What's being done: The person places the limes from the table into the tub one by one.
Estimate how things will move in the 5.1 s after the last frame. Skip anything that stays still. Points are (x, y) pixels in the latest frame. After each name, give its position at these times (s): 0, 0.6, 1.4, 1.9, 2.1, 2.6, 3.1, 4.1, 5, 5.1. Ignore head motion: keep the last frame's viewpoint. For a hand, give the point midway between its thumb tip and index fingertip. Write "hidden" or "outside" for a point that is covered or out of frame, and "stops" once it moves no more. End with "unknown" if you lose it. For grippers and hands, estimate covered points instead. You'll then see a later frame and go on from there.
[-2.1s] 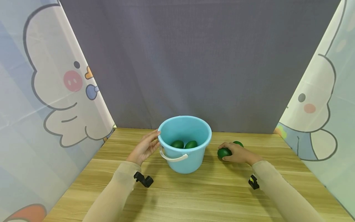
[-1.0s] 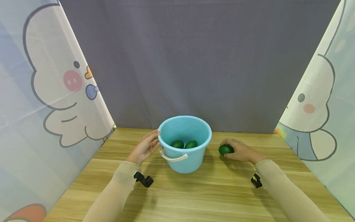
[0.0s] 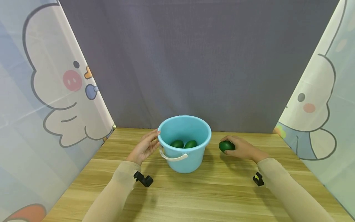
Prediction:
dark green lime: (227, 146) (227, 144) (227, 140) (227, 138) (227, 138) (227, 137) (225, 133) (223, 129) (222, 127) (221, 126)
right hand: (225, 148) (225, 145) (225, 142) (225, 140) (225, 139) (225, 138) (224, 135) (222, 132) (220, 129) (220, 129)

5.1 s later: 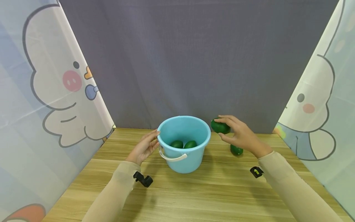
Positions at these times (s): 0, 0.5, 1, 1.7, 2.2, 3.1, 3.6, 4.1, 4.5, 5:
dark green lime: (220, 126) (218, 125) (216, 124) (211, 124) (206, 126) (201, 128) (199, 129) hidden hidden hidden
right hand: (219, 129) (217, 128) (215, 127) (209, 127) (205, 129) (198, 131) (196, 132) (196, 131) (201, 132) (211, 133)

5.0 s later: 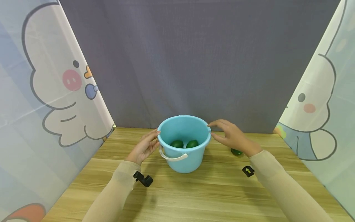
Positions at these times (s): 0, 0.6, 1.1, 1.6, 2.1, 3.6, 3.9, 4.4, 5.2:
right hand: (211, 132) (220, 135) (225, 139) (231, 145) (234, 146) (235, 146) (235, 147) stops

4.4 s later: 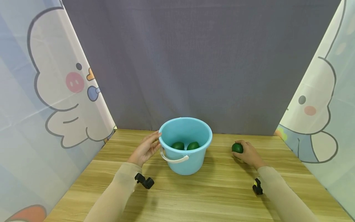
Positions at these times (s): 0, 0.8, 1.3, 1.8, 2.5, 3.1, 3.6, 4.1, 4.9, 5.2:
dark green lime: (237, 149) (238, 149) (238, 149) (239, 147) (238, 146) (236, 144) (233, 142) (232, 141) (229, 138) (229, 137)
right hand: (236, 150) (238, 150) (238, 150) (238, 149) (237, 147) (235, 144) (232, 142) (230, 141) (227, 138) (227, 138)

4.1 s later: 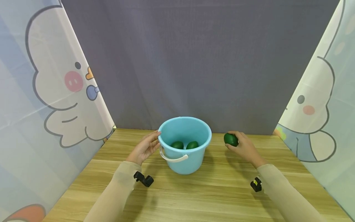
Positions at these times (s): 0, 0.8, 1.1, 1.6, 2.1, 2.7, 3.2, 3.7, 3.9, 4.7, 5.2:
dark green lime: (231, 140) (229, 137) (228, 136) (227, 134) (226, 132) (224, 129) (222, 126) (220, 125) (219, 124) (214, 122) (212, 122)
right hand: (230, 141) (227, 138) (226, 137) (226, 135) (225, 133) (223, 131) (220, 128) (219, 127) (217, 127) (211, 124) (209, 124)

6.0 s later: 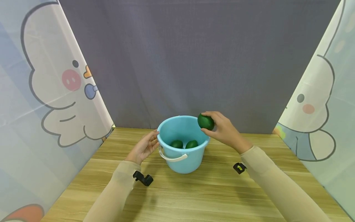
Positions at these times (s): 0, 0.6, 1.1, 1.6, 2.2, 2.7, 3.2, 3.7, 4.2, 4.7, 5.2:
dark green lime: (206, 122) (202, 122) (199, 124) (197, 126) hidden hidden hidden hidden hidden hidden hidden
right hand: (203, 124) (199, 124) (195, 126) (194, 127) (194, 131) (197, 131) (200, 132) (205, 132) (209, 133) (212, 134) (214, 136)

